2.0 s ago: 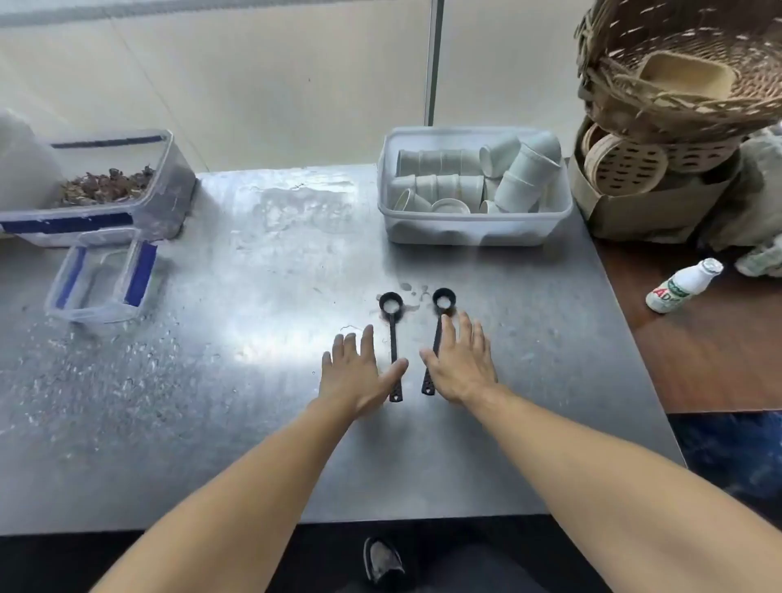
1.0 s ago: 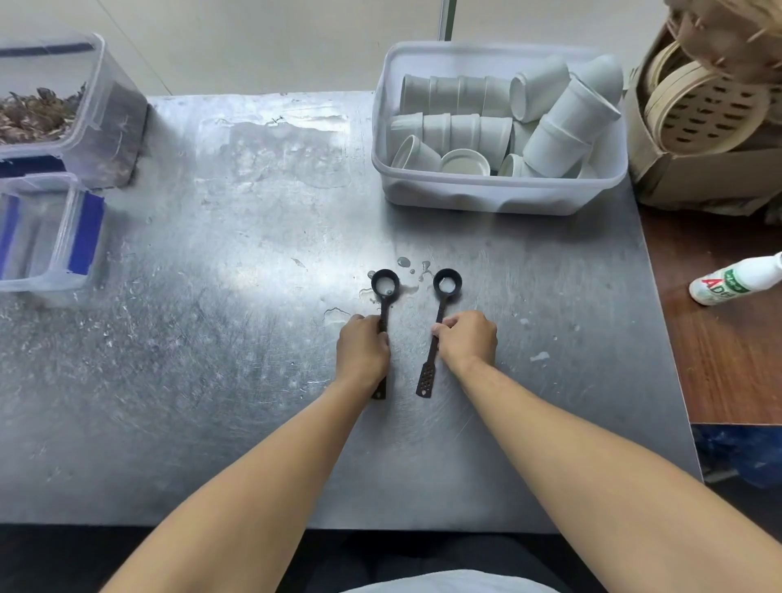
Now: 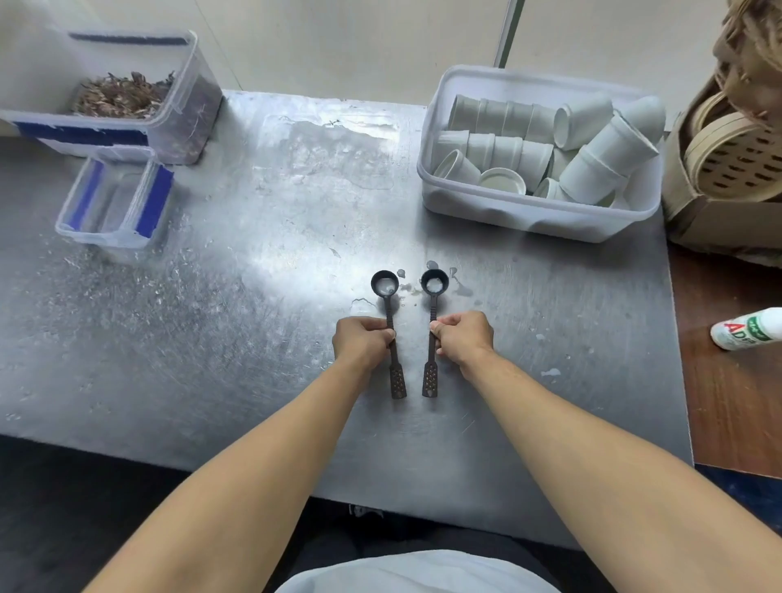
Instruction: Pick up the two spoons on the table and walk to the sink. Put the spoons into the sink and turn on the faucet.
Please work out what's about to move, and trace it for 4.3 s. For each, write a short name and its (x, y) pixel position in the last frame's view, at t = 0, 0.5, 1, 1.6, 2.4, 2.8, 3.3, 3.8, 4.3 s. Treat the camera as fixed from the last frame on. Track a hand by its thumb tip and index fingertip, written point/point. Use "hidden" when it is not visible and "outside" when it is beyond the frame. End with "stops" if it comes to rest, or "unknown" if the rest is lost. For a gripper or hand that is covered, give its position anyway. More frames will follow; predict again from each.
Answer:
black measuring spoon: (392, 333) (348, 349) (256, 424) outside outside outside outside outside outside
black measuring spoon: (433, 333) (387, 341) (295, 393) (129, 553) outside outside outside outside outside
left hand: (392, 336)/(388, 328) (345, 356)/(339, 348) (258, 430)/(249, 423) outside outside outside outside outside outside
right hand: (431, 325)/(434, 326) (382, 333)/(384, 337) (292, 386)/(295, 391) (124, 548)/(121, 562) outside outside outside outside outside

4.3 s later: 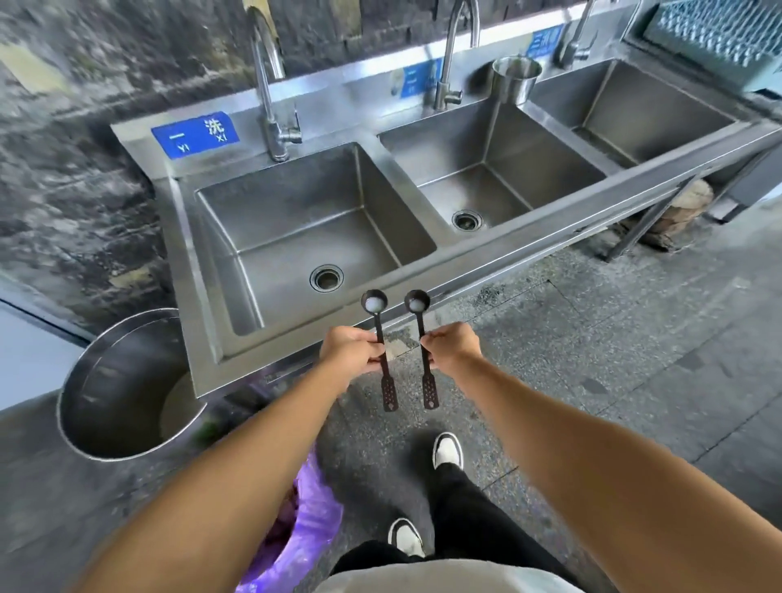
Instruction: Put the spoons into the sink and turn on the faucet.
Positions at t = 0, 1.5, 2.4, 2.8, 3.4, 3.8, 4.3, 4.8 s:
black measuring spoon: (382, 350) (273, 228) (260, 242) (261, 256) stops
black measuring spoon: (424, 348) (309, 223) (295, 239) (288, 251) (281, 258) stops
left hand: (381, 353)/(378, 341) (277, 241)/(272, 233) (266, 253)/(263, 244) (264, 268)/(262, 261) (259, 271)/(259, 268) (259, 272)/(259, 269) (257, 273)/(259, 272) (259, 263)/(260, 265)
right hand: (423, 338)/(422, 345) (311, 224)/(305, 220) (298, 239)/(295, 239) (291, 252)/(287, 247) (284, 258)/(280, 254) (280, 261)/(277, 257) (281, 259)/(279, 263) (282, 247)/(287, 255)

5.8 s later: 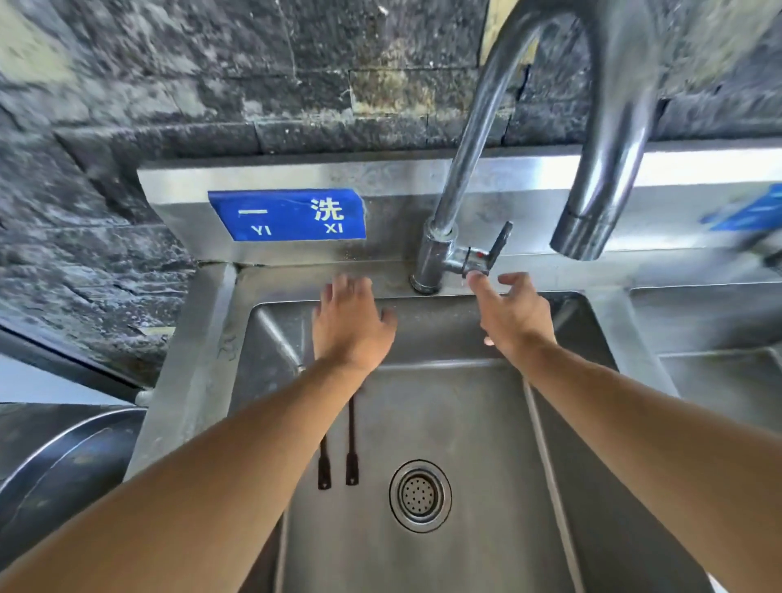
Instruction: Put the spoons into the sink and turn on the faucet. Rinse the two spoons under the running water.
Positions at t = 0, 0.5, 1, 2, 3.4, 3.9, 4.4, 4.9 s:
left hand: (387, 307)/(370, 286) (399, 297)/(387, 269) (382, 295)/(394, 260) (395, 295)/(386, 262) (398, 298)/(385, 265) (385, 318)/(377, 301) (337, 422)/(340, 425) (343, 432)/(345, 437)
right hand: (473, 267)/(496, 276) (491, 233)/(479, 257) (481, 247)/(479, 269) (486, 246)/(478, 269) (486, 246)/(474, 272) (466, 311)/(478, 317) (405, 421)/(399, 419) (367, 432)/(367, 430)

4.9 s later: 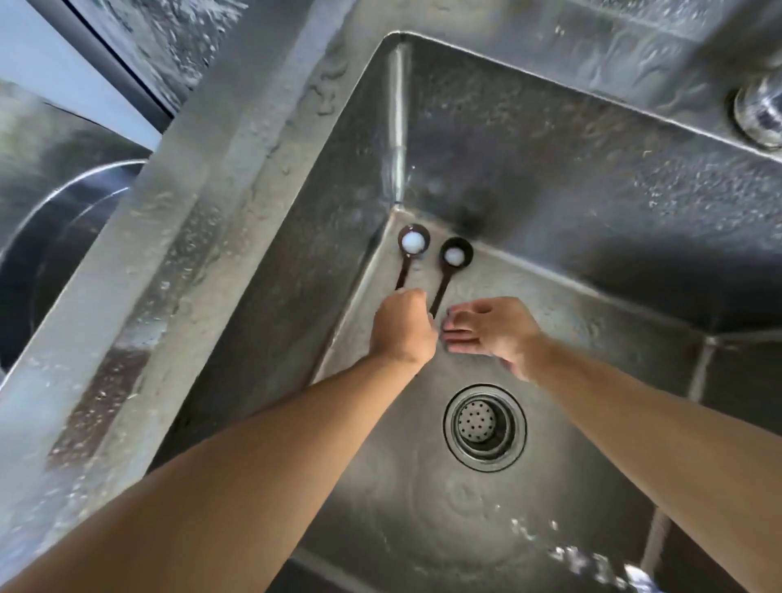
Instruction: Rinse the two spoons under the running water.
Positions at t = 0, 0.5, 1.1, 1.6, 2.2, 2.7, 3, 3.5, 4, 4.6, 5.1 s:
black measuring spoon: (436, 304) (443, 317) (498, 355) (571, 443) outside outside outside outside outside outside outside
left hand: (421, 312)/(420, 319) (429, 332)/(430, 339) (496, 393)/(488, 370) (532, 581)/(551, 544) outside outside outside/(646, 589) (609, 592)/outside (552, 485)/(635, 578) (601, 482)/(626, 558) (596, 514)/(621, 536)
right hand: (449, 326)/(449, 324) (444, 332)/(445, 327) (502, 375)/(503, 372) (561, 463)/(562, 452) outside/(574, 552) outside outside outside outside outside outside

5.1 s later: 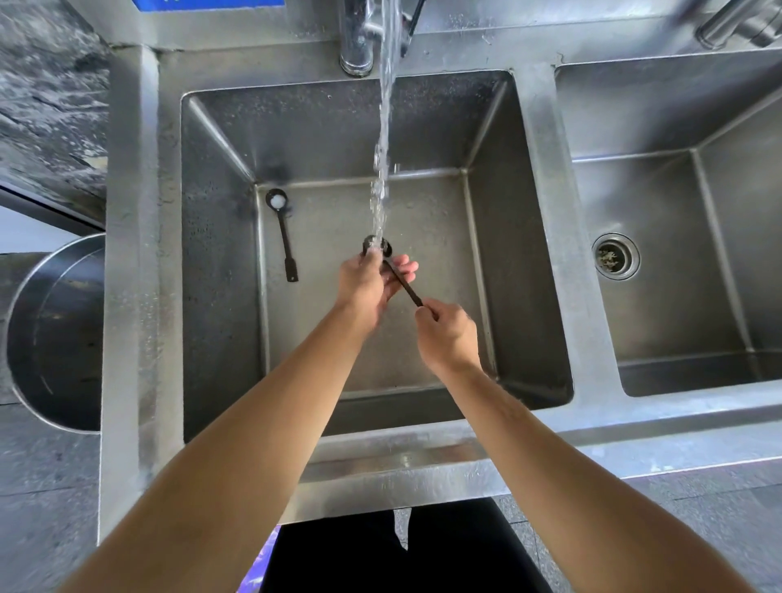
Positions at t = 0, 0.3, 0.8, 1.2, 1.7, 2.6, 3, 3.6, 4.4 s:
black measuring spoon: (412, 295) (394, 278) (371, 250) (348, 235) (351, 241) (393, 297) (403, 320) (441, 312) (458, 244)
left hand: (376, 253)/(391, 257) (394, 264)/(394, 256) (383, 260)/(382, 252) (347, 229)/(356, 238) (363, 247)/(366, 243) (392, 269)/(400, 269) (366, 252)/(391, 264) (435, 303)/(442, 291) (459, 254)/(458, 241)
right hand: (426, 311)/(417, 329) (400, 296)/(395, 310) (388, 279)/(377, 293) (376, 282)/(359, 274) (373, 264)/(361, 263) (404, 321)/(404, 334) (412, 342)/(411, 343) (457, 327)/(448, 336) (467, 287)/(457, 282)

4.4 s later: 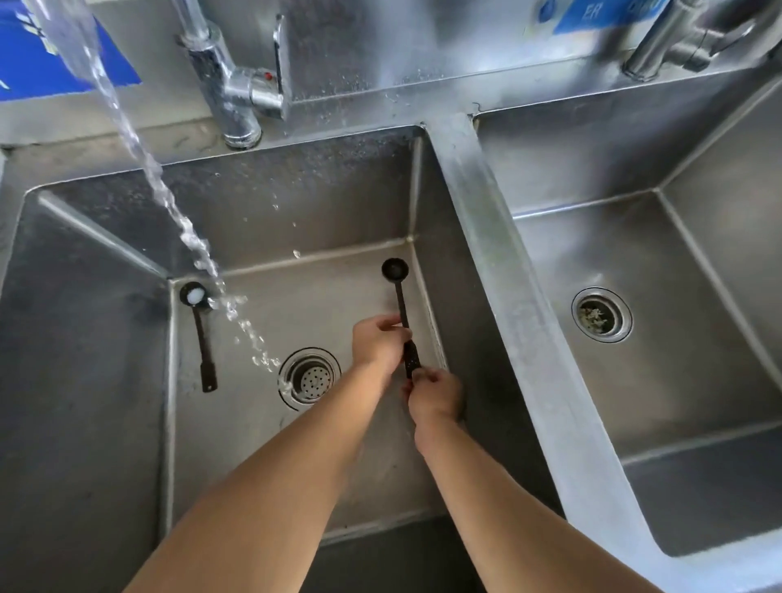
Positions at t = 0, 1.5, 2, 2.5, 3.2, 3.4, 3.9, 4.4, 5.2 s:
black measuring spoon: (202, 336) (202, 336) (202, 336) (202, 336) (202, 336) (202, 333) (213, 335) (243, 359) (278, 347)
black measuring spoon: (404, 323) (413, 286) stops
left hand: (406, 335)/(404, 319) (403, 316)/(395, 321) (323, 419)/(335, 433) (230, 420)/(244, 424) (189, 358)/(198, 358) (196, 346)/(205, 348) (212, 349)/(213, 346) (240, 376)/(245, 371) (291, 370)/(285, 356)
right hand: (420, 376)/(405, 372) (408, 361)/(400, 357) (344, 391)/(336, 393) (237, 410)/(223, 425) (216, 336)/(215, 334) (207, 331)/(201, 331) (217, 337)/(217, 334) (252, 356)/(249, 354) (299, 385)/(285, 366)

